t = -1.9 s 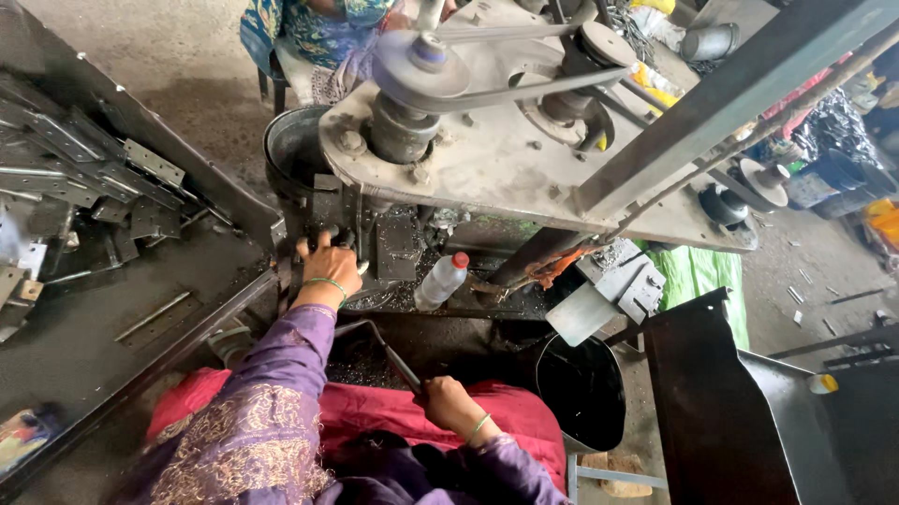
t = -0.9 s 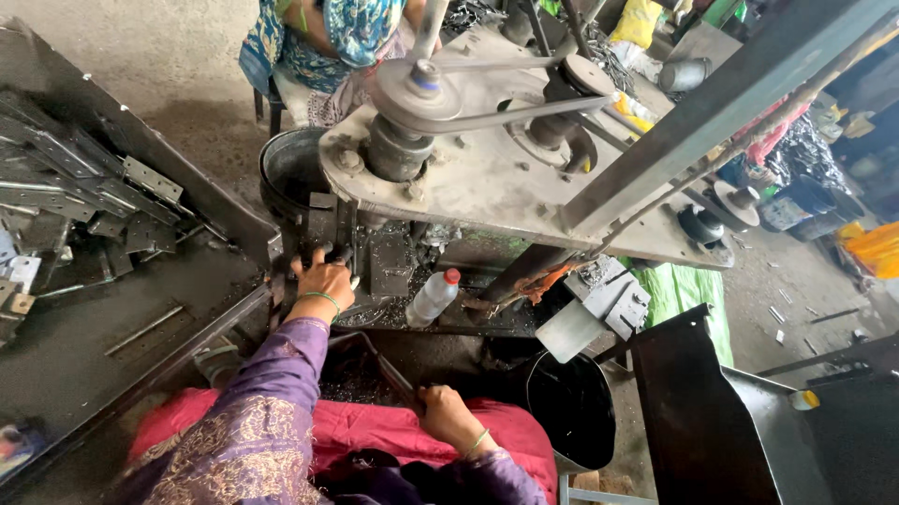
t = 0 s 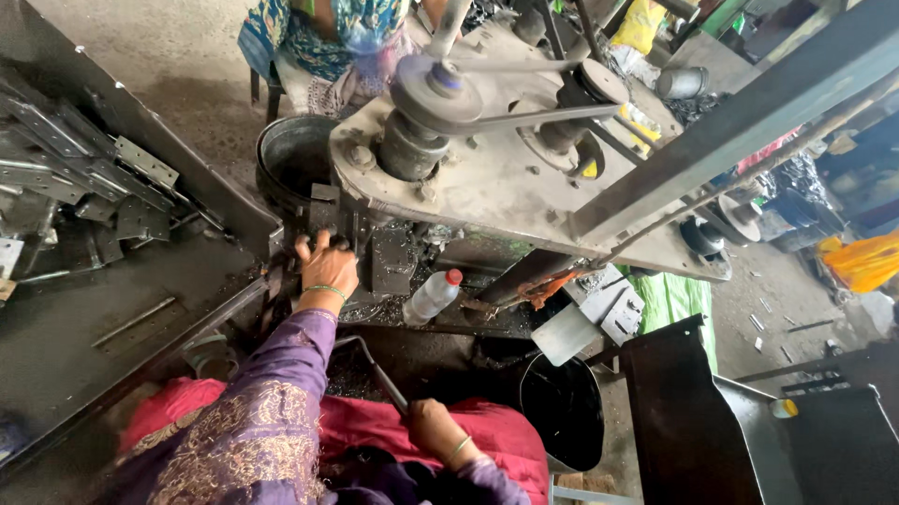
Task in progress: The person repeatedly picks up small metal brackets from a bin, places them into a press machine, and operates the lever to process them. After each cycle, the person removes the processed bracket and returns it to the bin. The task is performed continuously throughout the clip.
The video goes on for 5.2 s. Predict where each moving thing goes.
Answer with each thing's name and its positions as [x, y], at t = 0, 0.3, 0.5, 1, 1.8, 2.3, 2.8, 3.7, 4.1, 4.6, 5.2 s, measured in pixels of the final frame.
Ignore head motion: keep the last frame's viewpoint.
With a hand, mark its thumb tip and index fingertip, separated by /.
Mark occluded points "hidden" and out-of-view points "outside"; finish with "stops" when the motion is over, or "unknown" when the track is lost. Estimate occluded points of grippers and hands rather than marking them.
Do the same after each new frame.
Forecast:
bent metal press lever: [386, 383] [393, 377] [383, 398] [391, 372] [385, 373] [381, 373] [388, 359] [389, 377] [391, 363] [377, 390] [380, 397]
steel hinge bracket: [340, 233] [343, 231] [345, 231] [329, 282] [344, 318] [333, 317] [322, 315] [347, 282] [335, 280] [332, 268] [335, 256]
left hand: [346, 269]/[348, 267] [348, 259]/[351, 260] [348, 257]/[351, 257] [338, 324]/[341, 306] [327, 329]/[327, 316] unknown
right hand: [403, 420]/[408, 421] [413, 408]/[422, 411] [398, 434]/[405, 436] [410, 399]/[420, 398] [405, 402]/[415, 403] [394, 404]/[404, 409] [402, 396]/[407, 397] [407, 408]/[416, 396] [406, 381]/[415, 378] [393, 427]/[406, 429] [397, 432]/[405, 432]

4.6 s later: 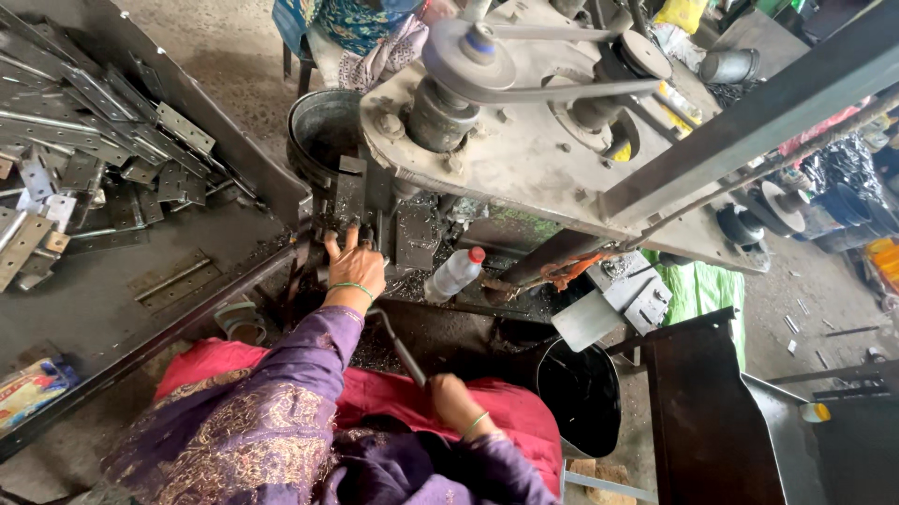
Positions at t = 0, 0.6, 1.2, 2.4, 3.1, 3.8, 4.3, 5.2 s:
bent metal press lever: [405, 356] [406, 363] [414, 344] [413, 359] [417, 342] [429, 343] stops
steel hinge bracket: [367, 236] [369, 225] [368, 221] [375, 214] [369, 208] hidden hidden hidden
left hand: [370, 270]/[373, 270] [372, 257]/[373, 258] [368, 255]/[371, 256] [374, 244]/[377, 246] [368, 244]/[368, 244] [365, 280]/[372, 265] [186, 287]/[144, 265] [116, 277]/[103, 269]
right hand: [419, 391]/[431, 394] [421, 396]/[430, 397] [437, 373]/[446, 377] [435, 394]/[440, 392] [440, 366]/[445, 360] [445, 359]/[451, 357] [449, 360]/[456, 347] [450, 353]/[461, 340]

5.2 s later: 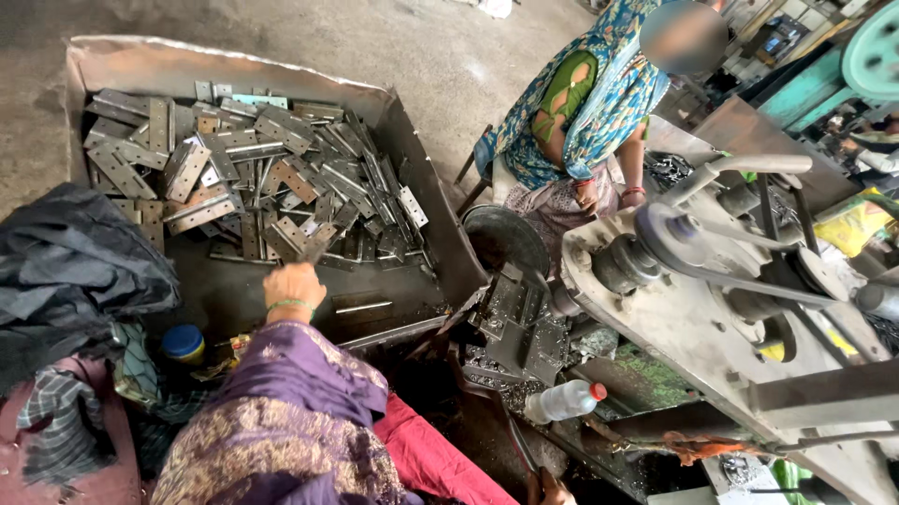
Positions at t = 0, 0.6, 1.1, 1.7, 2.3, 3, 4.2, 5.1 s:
bent metal press lever: [517, 442] [517, 452] [528, 464] [517, 454] [514, 452] [521, 456] [513, 455] [498, 460]
steel hinge bracket: hidden [408, 309] [427, 395] [416, 423] [412, 425] [459, 388] [504, 349] [503, 335]
left hand: [316, 285]/[310, 277] [397, 315]/[390, 302] [419, 392]/[419, 384] [414, 409]/[412, 406] [409, 401]/[403, 411] [460, 379]/[452, 372] [486, 381]/[504, 370] [500, 365]/[497, 367]
right hand: [532, 464]/[545, 455] [519, 459]/[537, 448] [536, 456]/[549, 448] [531, 464]/[542, 453] [522, 474]/[532, 461] [530, 498]/[540, 484] [524, 496]/[531, 479] [510, 496]/outside

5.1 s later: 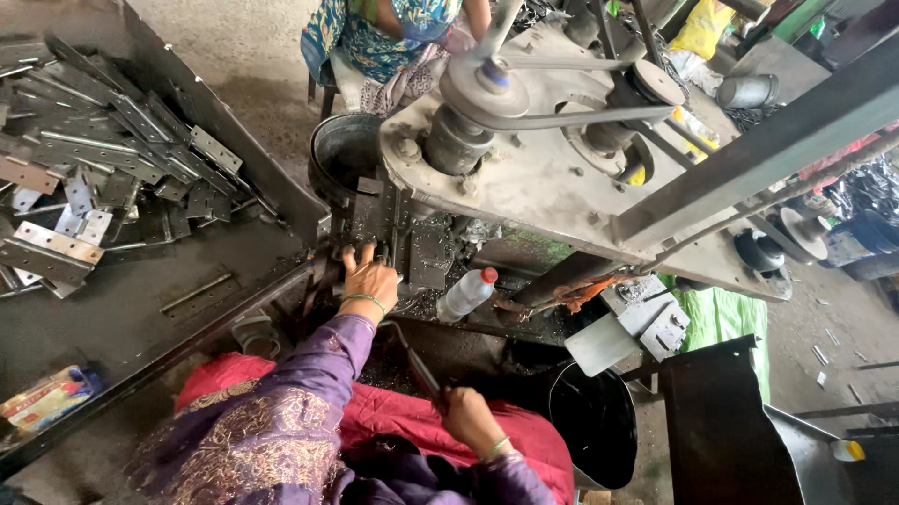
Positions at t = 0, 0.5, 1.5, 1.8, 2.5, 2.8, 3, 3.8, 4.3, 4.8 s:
steel hinge bracket: [382, 252] [380, 253] [385, 224] [387, 221] [376, 265] [367, 266] [387, 292] [402, 338] [383, 281] [395, 269]
left hand: [388, 284]/[388, 287] [385, 291]/[384, 287] [386, 253]/[388, 251] [389, 247]/[391, 248] [364, 309]/[377, 288] [373, 306]/[384, 280] [384, 310]/[392, 307] [408, 342]/[398, 326] [367, 291]/[378, 276] [392, 298]/[397, 290]
right hand: [438, 397]/[446, 403] [428, 415]/[437, 417] [433, 409]/[435, 412] [452, 403]/[457, 403] [440, 388]/[451, 394] [442, 390]/[451, 394] [440, 381]/[450, 377] [436, 383]/[443, 370] [444, 391]/[455, 394] [443, 389]/[454, 386]

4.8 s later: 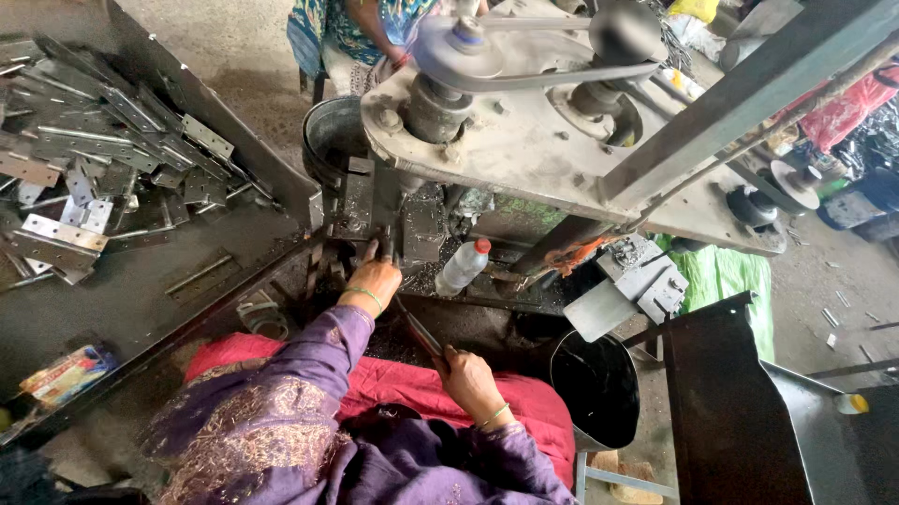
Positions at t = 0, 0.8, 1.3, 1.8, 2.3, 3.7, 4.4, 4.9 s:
steel hinge bracket: [384, 247] [376, 233] [374, 229] [377, 220] [377, 219] [378, 207] hidden hidden
left hand: [382, 274]/[388, 267] [377, 265]/[376, 263] [375, 258]/[378, 263] [378, 255]/[381, 251] [379, 249]/[380, 241] [379, 228]/[383, 229] [352, 265]/[352, 241] [191, 281]/[153, 268]
right hand: [436, 359]/[447, 356] [442, 340]/[452, 334] [437, 372]/[447, 378] [446, 367]/[452, 370] [443, 368]/[449, 370] [448, 361]/[453, 362] [445, 343]/[450, 331] [451, 342]/[454, 329]

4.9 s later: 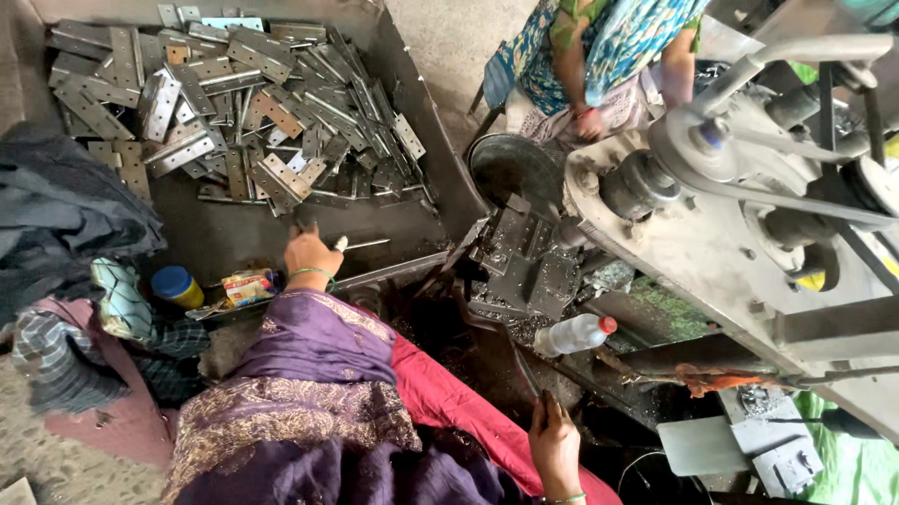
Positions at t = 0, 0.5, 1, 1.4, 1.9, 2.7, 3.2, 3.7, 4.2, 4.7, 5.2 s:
steel hinge bracket: hidden hidden hidden hidden hidden hidden hidden [373, 180] [408, 258] [475, 317] [508, 292]
dark steel hinge bracket: [362, 248] [362, 248] [362, 248] [386, 234] [388, 237] hidden hidden [394, 247] stops
left hand: [339, 249]/[317, 227] [380, 242]/[360, 225] [369, 241]/[372, 219] [376, 248]/[396, 218] [384, 247]/[385, 219] [387, 224]/[381, 205] [387, 218]/[397, 182] [384, 195]/[379, 188] [376, 246]/[385, 243] [472, 306]/[476, 302] [500, 326]/[485, 297]

